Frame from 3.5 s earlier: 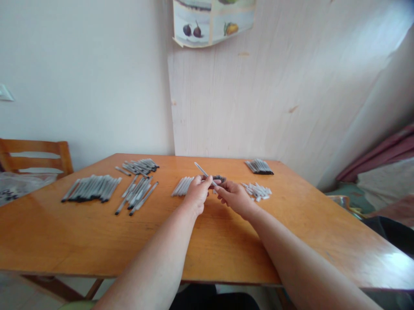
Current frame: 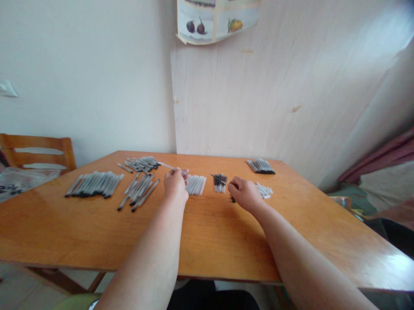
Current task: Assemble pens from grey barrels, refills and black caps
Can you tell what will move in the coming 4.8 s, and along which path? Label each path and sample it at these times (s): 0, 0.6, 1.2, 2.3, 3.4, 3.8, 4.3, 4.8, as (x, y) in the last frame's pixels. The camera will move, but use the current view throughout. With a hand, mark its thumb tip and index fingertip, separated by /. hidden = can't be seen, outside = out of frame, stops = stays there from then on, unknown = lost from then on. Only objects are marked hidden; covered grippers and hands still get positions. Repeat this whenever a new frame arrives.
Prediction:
grey pen barrel: (173, 169) (181, 167) (184, 166) (183, 181) (183, 182) hidden hidden hidden
left hand: (180, 168)/(181, 169) (189, 171)/(188, 171) (191, 173)/(188, 169) (181, 184)/(181, 183) (176, 178)/(178, 175) (163, 171)/(166, 171) unknown

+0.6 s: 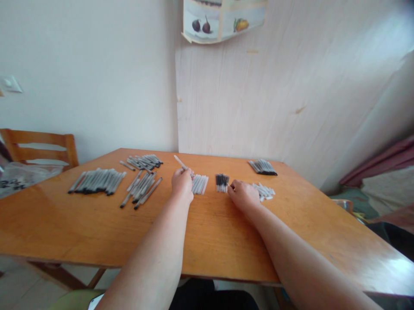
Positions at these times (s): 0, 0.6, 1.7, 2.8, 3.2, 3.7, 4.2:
grey pen barrel: (184, 166) (187, 165) (185, 180) (185, 181) hidden hidden hidden
left hand: (191, 170)/(191, 170) (193, 173)/(190, 168) (183, 183)/(183, 182) (179, 177)/(180, 174) (166, 169)/(168, 170) unknown

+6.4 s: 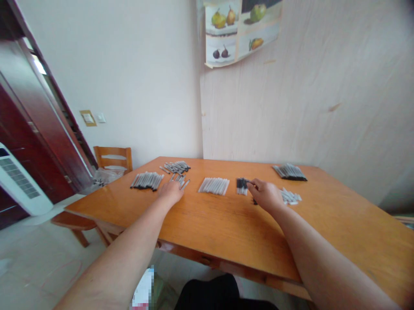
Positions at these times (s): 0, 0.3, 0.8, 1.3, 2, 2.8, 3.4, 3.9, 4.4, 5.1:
grey pen barrel: (184, 185) (187, 187) (207, 168) (231, 168) (223, 169) (220, 167) (226, 170) (238, 181) (236, 170) (230, 173)
black pen tip: hidden hidden (204, 156) (224, 157) (214, 161) (218, 157) (230, 161) (249, 180) (249, 178) (245, 181)
clear pen cap: hidden hidden hidden (239, 180) (241, 183) (282, 182) (283, 188) hidden hidden hidden
left hand: (182, 191)/(180, 192) (183, 192)/(181, 192) (211, 173)/(211, 175) (239, 175)/(239, 177) (227, 168)/(226, 171) (225, 171)/(225, 173) (228, 176)/(228, 178) (235, 183)/(237, 182) unknown
right hand: (250, 185)/(251, 190) (249, 185)/(251, 189) (247, 183)/(246, 189) (241, 182)/(242, 189) (242, 186)/(244, 192) (284, 182)/(285, 185) (285, 184)/(285, 187) (253, 177)/(250, 188) (253, 177)/(250, 185) (246, 180)/(248, 188)

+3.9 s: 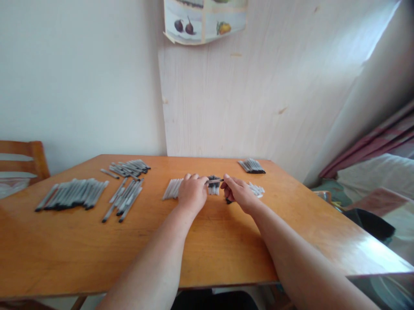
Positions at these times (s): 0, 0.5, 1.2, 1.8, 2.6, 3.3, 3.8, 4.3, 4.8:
grey pen barrel: (210, 182) (208, 171) (202, 175) (201, 175) (201, 175) (202, 177) (198, 178) stops
black pen tip: (222, 180) (222, 179) (218, 182) (217, 182) (219, 182) (218, 185) (221, 186) (236, 188) (235, 193)
right hand: (226, 177)/(223, 189) (226, 177)/(223, 186) (220, 181)/(221, 189) (220, 182)/(220, 188) (222, 182)/(219, 189) (219, 186)/(221, 190) (222, 188)/(224, 188) (236, 189)/(237, 189) (237, 195)/(237, 195)

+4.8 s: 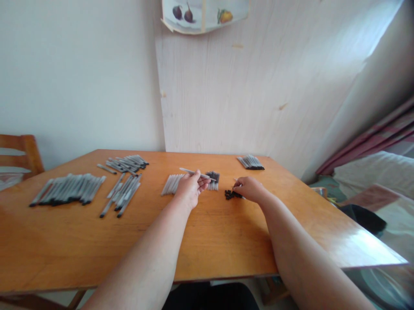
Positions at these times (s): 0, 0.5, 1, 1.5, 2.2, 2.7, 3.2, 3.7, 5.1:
grey pen barrel: (195, 173) (196, 173) (196, 172) (168, 167) (172, 161) (177, 162) (181, 176) (180, 180) hidden
thin ink refill: hidden hidden (216, 181) (215, 172) (218, 182) (217, 181) hidden hidden hidden
left hand: (201, 171)/(201, 175) (202, 172)/(203, 175) (203, 169)/(202, 173) (174, 163)/(176, 166) (180, 165)/(181, 167) (179, 168)/(176, 169) (178, 182)/(178, 183) (179, 186)/(178, 184) (128, 211)/(120, 211)
right hand: (236, 191)/(236, 191) (234, 184)/(232, 185) (223, 183)/(225, 187) (229, 179)/(231, 184) (222, 184)/(226, 187) (219, 184)/(221, 186) (222, 181)/(224, 184) stops

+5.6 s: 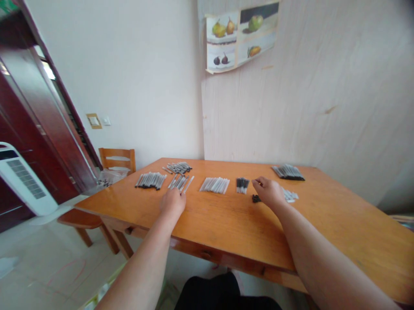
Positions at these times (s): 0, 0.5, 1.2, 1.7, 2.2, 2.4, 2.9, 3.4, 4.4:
grey pen barrel: (188, 185) (242, 183) (253, 180) (248, 181) (232, 172) stops
clear pen cap: (192, 178) (258, 174) (261, 175) (283, 173) (291, 182) (290, 184) (289, 188) hidden hidden
left hand: (183, 193)/(181, 196) (232, 189)/(230, 191) (252, 184)/(249, 190) (248, 181)/(248, 189) (231, 172)/(234, 176) (229, 174)/(232, 175) (229, 175)/(233, 176) (232, 174)/(232, 175) (235, 174)/(233, 176)
right hand: (254, 181)/(255, 185) (261, 171)/(257, 178) (263, 170)/(261, 176) (281, 167)/(281, 172) (291, 184)/(290, 185) (289, 186)/(290, 187) (288, 188)/(290, 191) (261, 178)/(260, 183) (241, 187)/(243, 190)

